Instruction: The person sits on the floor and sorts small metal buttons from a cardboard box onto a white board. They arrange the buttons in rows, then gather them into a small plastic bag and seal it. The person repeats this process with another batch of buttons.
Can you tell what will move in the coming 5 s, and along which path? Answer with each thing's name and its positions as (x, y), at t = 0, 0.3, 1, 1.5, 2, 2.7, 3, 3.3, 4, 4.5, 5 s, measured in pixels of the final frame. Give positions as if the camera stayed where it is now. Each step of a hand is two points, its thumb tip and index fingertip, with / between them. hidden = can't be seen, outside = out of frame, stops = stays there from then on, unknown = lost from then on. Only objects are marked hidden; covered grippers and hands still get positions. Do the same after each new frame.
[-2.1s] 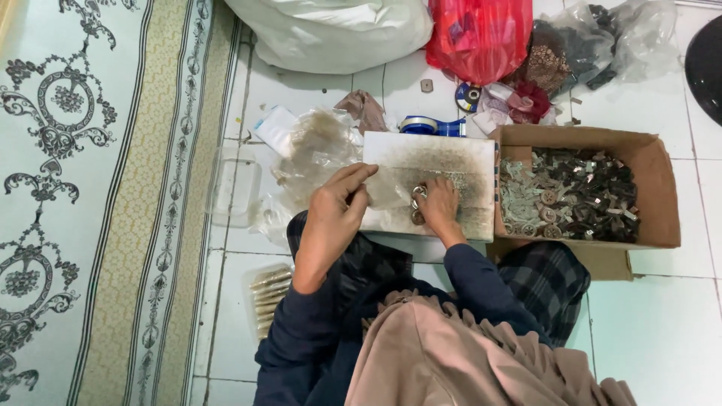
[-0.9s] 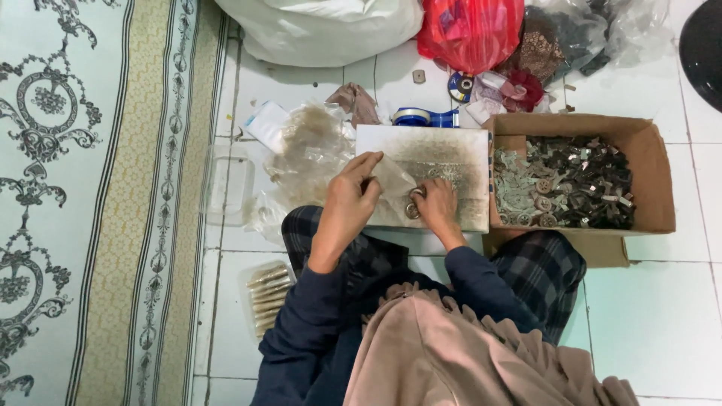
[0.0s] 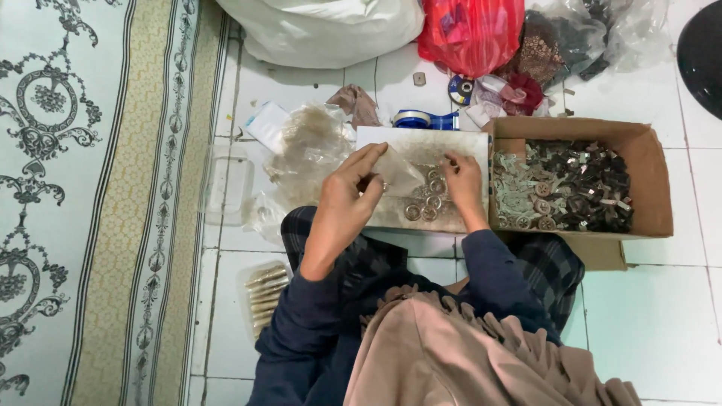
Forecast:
small clear plastic bag: (397, 173) (403, 177) (407, 168) (404, 169) (416, 169) (413, 165) (420, 163) (414, 171) (418, 161) (409, 161) (405, 154)
round metal button: (429, 213) (429, 213) (429, 213) (429, 213) (429, 213) (429, 213) (429, 213) (429, 213) (432, 209) (419, 145) hidden
round metal button: (433, 202) (433, 202) (433, 202) (433, 202) (433, 202) (438, 198) (453, 174) (420, 155) hidden hidden hidden
round metal button: (438, 186) (438, 186) (438, 186) (440, 186) (427, 149) hidden hidden hidden hidden hidden hidden
left hand: (375, 181)/(381, 145) (386, 176)/(391, 152) (386, 166)/(392, 137) (384, 170)/(388, 142) (400, 163)/(405, 135) (398, 166)/(400, 138) (403, 167)/(407, 135) (396, 165)/(398, 136) (400, 162)/(405, 130) (391, 153)/(396, 126) (389, 155)/(393, 123)
right hand: (443, 161)/(448, 154) (432, 181)/(442, 171) (438, 152)/(440, 141) (434, 188)/(445, 181) (435, 148)/(440, 139) (438, 202)/(439, 187) (459, 176)/(463, 170) (426, 156)/(431, 146) (430, 212)/(434, 199) (422, 148)/(431, 135) (415, 218)/(416, 198)

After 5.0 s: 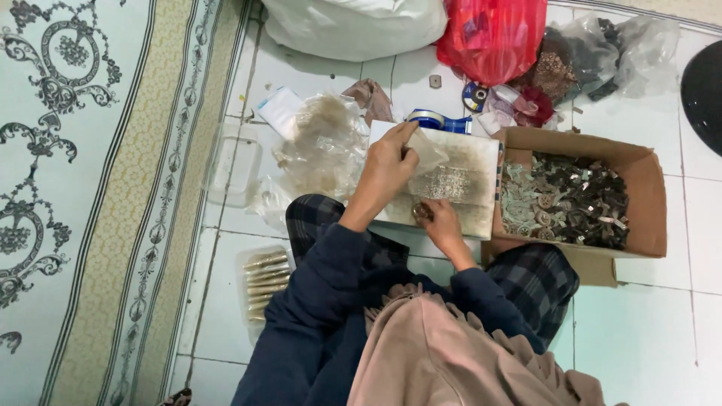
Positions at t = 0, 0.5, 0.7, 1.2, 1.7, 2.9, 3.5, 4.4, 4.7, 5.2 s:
small clear plastic bag: (425, 153) (419, 156) (417, 157) (393, 151) (396, 150) (434, 151) (444, 150) (421, 163) (420, 141) (409, 199)
round metal button: (421, 211) (435, 193) (445, 156) hidden hidden hidden hidden hidden hidden hidden
left hand: (410, 152)/(417, 122) (404, 153)/(410, 126) (403, 151)/(410, 124) (373, 145)/(376, 118) (357, 135)/(356, 118) (428, 203)/(426, 203) (411, 192)/(414, 182) (428, 201)/(426, 184) (383, 171)/(379, 158) (396, 185)/(404, 175)
right hand: (419, 219)/(422, 200) (443, 189)/(443, 189) (460, 153)/(456, 152) (393, 177)/(406, 144) (405, 160)/(410, 155) (445, 131)/(446, 137) (454, 144)/(459, 146) (431, 162)/(435, 161) (430, 140)/(435, 133) (415, 228)/(420, 220)

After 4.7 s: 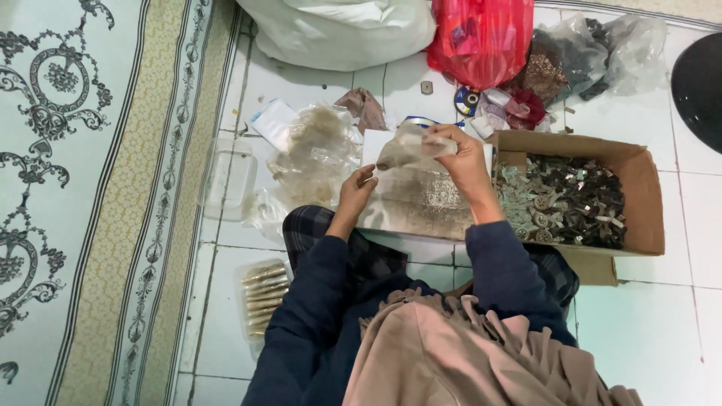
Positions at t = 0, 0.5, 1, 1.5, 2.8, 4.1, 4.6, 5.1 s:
small clear plastic bag: (411, 150) (404, 207) (400, 198) (396, 194) (403, 207) (400, 205) stops
left hand: (377, 179)/(373, 166) (390, 194)/(397, 183) (387, 207)/(394, 207) (380, 216)/(384, 192) (394, 215)/(388, 214) (386, 214)/(388, 211) (387, 221)/(388, 210) (382, 205)/(384, 195)
right hand: (420, 149)/(425, 141) (411, 235)/(416, 227) (414, 222)/(416, 212) (404, 193)/(415, 199) (419, 216)/(423, 211) (414, 212)/(416, 206) (412, 218)/(415, 209) (413, 202)/(421, 205)

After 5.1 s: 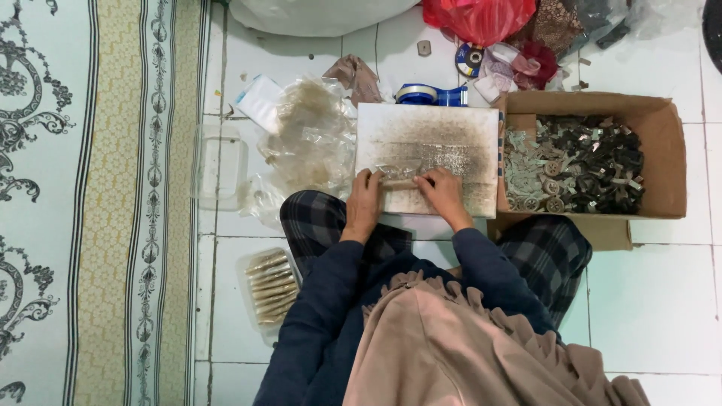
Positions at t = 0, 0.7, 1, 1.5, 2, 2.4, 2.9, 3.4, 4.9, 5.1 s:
left hand: (380, 185)/(382, 174) (407, 200)/(408, 180) (403, 200)/(409, 180) (400, 198)/(408, 177) (401, 198)/(408, 177) (402, 199)/(409, 178) (402, 200)/(410, 179) (401, 199)/(409, 179) (408, 200)/(406, 192) (409, 200)/(407, 191)
right hand: (413, 179)/(422, 181) (420, 165)/(426, 170) (468, 108)/(466, 105) (453, 98)/(454, 98) (454, 92)/(454, 93) (463, 92)/(459, 91) (473, 100)/(475, 88) (472, 96)/(472, 89) (409, 173)/(383, 141) (409, 164)/(385, 136)

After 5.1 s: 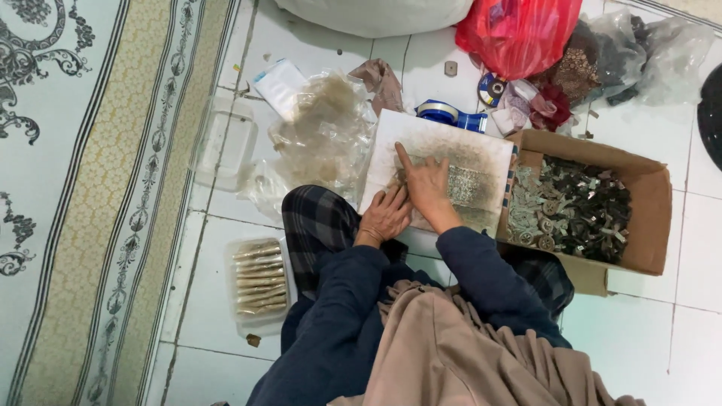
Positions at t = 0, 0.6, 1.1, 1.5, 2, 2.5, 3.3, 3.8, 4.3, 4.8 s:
small clear plastic bag: (402, 184) (413, 186) (416, 186) (403, 189) (274, 236) (256, 256) stops
left hand: (411, 212)/(409, 203) (409, 209)/(418, 193) (407, 186)/(407, 184) (396, 181)/(396, 181) (271, 231)/(267, 229) (247, 253)/(246, 254) (251, 253)/(254, 255) (263, 257)/(268, 247) (406, 203)/(411, 191) (408, 105)/(411, 102)
right hand: (416, 177)/(398, 145) (421, 173)/(435, 150) (417, 197)/(424, 184) (412, 191)/(414, 189) (283, 236)/(284, 229) (267, 251)/(269, 249) (267, 252)/(271, 252) (273, 256)/(274, 253) (424, 180)/(425, 168) (433, 182)/(438, 171)

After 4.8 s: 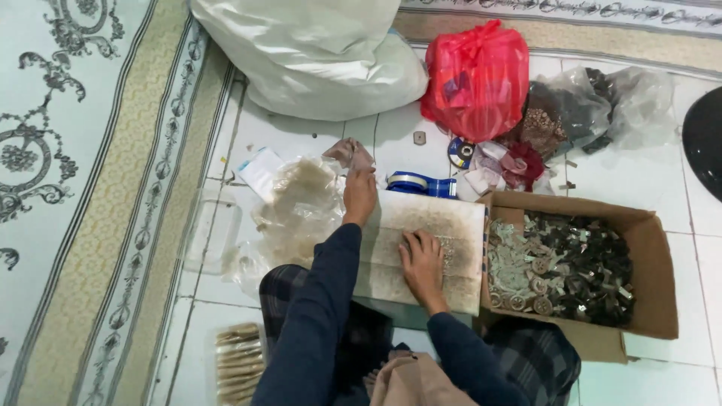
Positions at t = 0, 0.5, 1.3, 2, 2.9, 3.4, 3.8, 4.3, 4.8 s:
pinkish-brown cloth: (350, 155) (349, 151) (401, 261) (442, 242) (436, 256) (415, 269) (409, 240) (365, 181) (375, 155)
left hand: (371, 175)/(374, 171) (371, 153)/(367, 152) (388, 244)/(386, 230) (448, 273)/(440, 240) (431, 270)/(435, 250) (419, 260)/(419, 234) (411, 252)/(404, 229) (364, 185)/(365, 180) (372, 156)/(365, 144)
right hand: (400, 247)/(405, 235) (399, 247)/(405, 235) (403, 265)/(399, 255) (439, 269)/(424, 253) (434, 263)/(416, 248) (420, 269)/(402, 252) (417, 244)/(398, 228) (403, 243)/(383, 232) (408, 305)/(399, 294)

